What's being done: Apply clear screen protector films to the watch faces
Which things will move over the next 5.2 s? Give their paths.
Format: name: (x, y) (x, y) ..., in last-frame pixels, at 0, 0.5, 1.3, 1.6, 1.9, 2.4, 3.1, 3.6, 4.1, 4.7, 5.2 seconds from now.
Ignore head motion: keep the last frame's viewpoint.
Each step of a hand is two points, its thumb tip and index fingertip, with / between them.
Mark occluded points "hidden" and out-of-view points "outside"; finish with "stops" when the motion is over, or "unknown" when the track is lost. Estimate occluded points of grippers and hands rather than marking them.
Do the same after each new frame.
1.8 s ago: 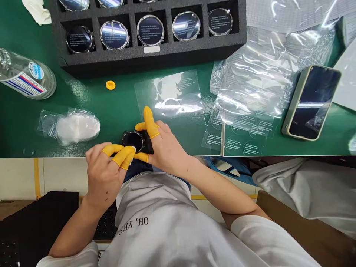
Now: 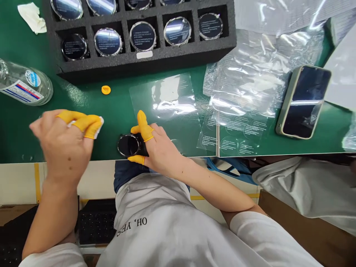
small white cleaning wipe: (100, 126) (77, 123) stops
left hand: (98, 124)/(96, 123) (164, 83)/(166, 84) (165, 79)/(166, 81) (164, 80)/(164, 82) (167, 79)/(166, 82) (171, 79)/(169, 82) (171, 82)/(167, 82) (173, 81)/(172, 81) (170, 84)/(169, 81) (172, 84)/(168, 84) (173, 84)/(171, 87)
right hand: (127, 156)/(125, 130) (163, 133)/(166, 109) (161, 136)/(165, 117) (161, 136)/(164, 118) (160, 135)/(165, 114) (159, 136)/(165, 112) (159, 137)/(166, 111) (159, 137)/(166, 112) (159, 137)/(165, 112) (160, 139)/(167, 113) (160, 140)/(165, 115)

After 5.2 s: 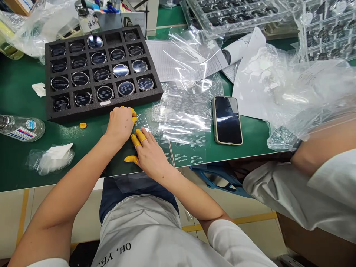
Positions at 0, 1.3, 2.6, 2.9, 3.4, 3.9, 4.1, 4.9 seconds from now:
round clear printed screen film: (137, 121) (97, 164) (100, 165) stops
left hand: (131, 118)/(134, 119) (91, 161)/(95, 160) (95, 161)/(98, 159) stops
right hand: (128, 158)/(131, 139) (100, 182)/(96, 149) (96, 179)/(97, 149) stops

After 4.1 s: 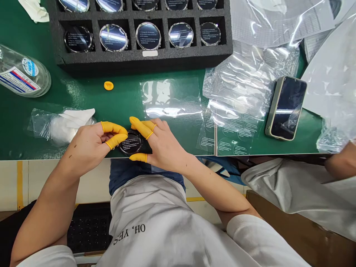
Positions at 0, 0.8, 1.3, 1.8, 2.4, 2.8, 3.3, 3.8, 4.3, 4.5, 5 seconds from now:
round black smartwatch: (131, 142) (130, 142) (130, 143) (130, 142) (131, 142) (131, 142) (131, 143) (131, 142) (131, 142) (131, 143) (137, 155)
round clear printed screen film: (130, 142) (130, 142) (130, 143) (130, 142) (131, 142) (131, 142) (131, 143) (131, 142) (132, 142) (131, 143) (137, 155)
left hand: (128, 136)/(125, 134) (127, 135)/(124, 132) (137, 177)/(133, 162) (131, 163)/(129, 160) (134, 161)/(133, 151) (134, 157)/(133, 156) (123, 156)/(124, 153) (136, 153)/(132, 147) (124, 149)/(121, 153) (116, 150)/(112, 161) (132, 146)/(131, 128)
right hand: (127, 159)/(126, 121) (126, 160)/(126, 120) (129, 153)/(127, 124) (129, 152)/(128, 120) (128, 153)/(128, 125) (129, 152)/(128, 127) (127, 154)/(129, 124) (130, 151)/(128, 124) (127, 154)/(128, 123) (128, 153)/(129, 124) unknown

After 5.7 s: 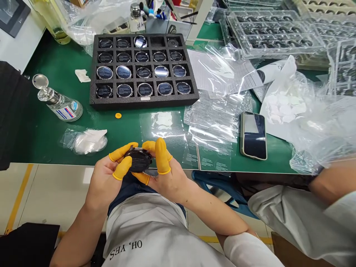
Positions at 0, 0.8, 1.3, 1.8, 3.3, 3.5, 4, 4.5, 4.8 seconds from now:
round black smartwatch: (139, 160) (148, 79) (158, 35) hidden (159, 40) stops
round black smartwatch: (174, 43) (174, 43) (174, 43) (175, 35) (141, 155) (134, 154) (132, 152) (134, 152) (136, 153)
small white cleaning wipe: (96, 136) (96, 136) (96, 136) (96, 136) (96, 136) (96, 136) (105, 132) (130, 145) (133, 149)
round clear printed screen film: (139, 160) (148, 78) (158, 35) hidden hidden (159, 39) stops
left hand: (134, 156)/(135, 145) (152, 67)/(150, 63) (158, 27)/(156, 29) (172, 39)/(176, 28) (127, 156)/(137, 149) (111, 148)/(111, 130) (101, 130)/(100, 135) (126, 146)/(126, 147) (131, 145)/(138, 148)
right hand: (133, 169)/(163, 142) (144, 155)/(174, 116) (141, 165)/(158, 127) (137, 164)/(147, 135) (137, 161)/(135, 132) (138, 160)/(137, 127) (134, 164)/(140, 126) (132, 162)/(140, 126) (132, 162)/(137, 129)

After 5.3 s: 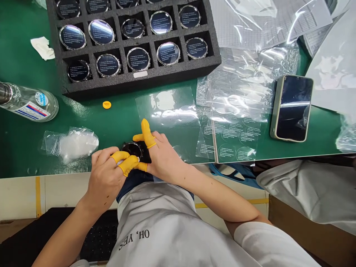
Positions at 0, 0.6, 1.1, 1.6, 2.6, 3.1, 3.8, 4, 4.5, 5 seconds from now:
small white cleaning wipe: (138, 159) (124, 148) (107, 121) (88, 117) stops
round clear printed screen film: hidden hidden hidden hidden (188, 115) (188, 115) (196, 119) (177, 141) (129, 150) (131, 151)
left hand: (126, 160)/(132, 164) (114, 151)/(121, 152) (106, 119)/(102, 123) (171, 104)/(173, 103) (179, 110)/(178, 106) (177, 111)/(177, 115) (183, 117)/(185, 118) (164, 134)/(169, 136) (124, 147)/(122, 146) (125, 146)/(126, 147)
right hand: (130, 162)/(128, 130) (129, 163)/(130, 126) (133, 162)/(137, 119) (179, 151)/(174, 132) (168, 160)/(171, 146) (180, 155)/(177, 138) (204, 105)/(191, 106) (201, 100)/(189, 90) (130, 168)/(125, 128) (131, 164)/(128, 129)

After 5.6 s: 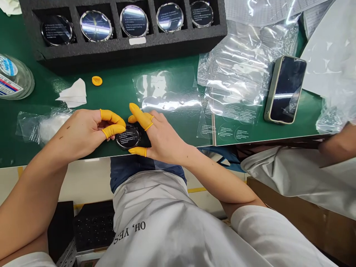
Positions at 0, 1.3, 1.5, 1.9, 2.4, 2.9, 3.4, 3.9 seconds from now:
left hand: (122, 128)/(121, 128) (121, 127)/(123, 127) (120, 127)/(123, 127) (122, 127)/(122, 126) (140, 165)/(139, 149) (125, 155)/(124, 156) (137, 158)/(133, 144) (124, 144)/(124, 146)
right hand: (128, 150)/(125, 113) (129, 151)/(124, 114) (129, 151)/(124, 115) (128, 151)/(122, 114) (129, 147)/(125, 119) (126, 152)/(125, 119) (126, 149)/(125, 120) (127, 148)/(127, 125)

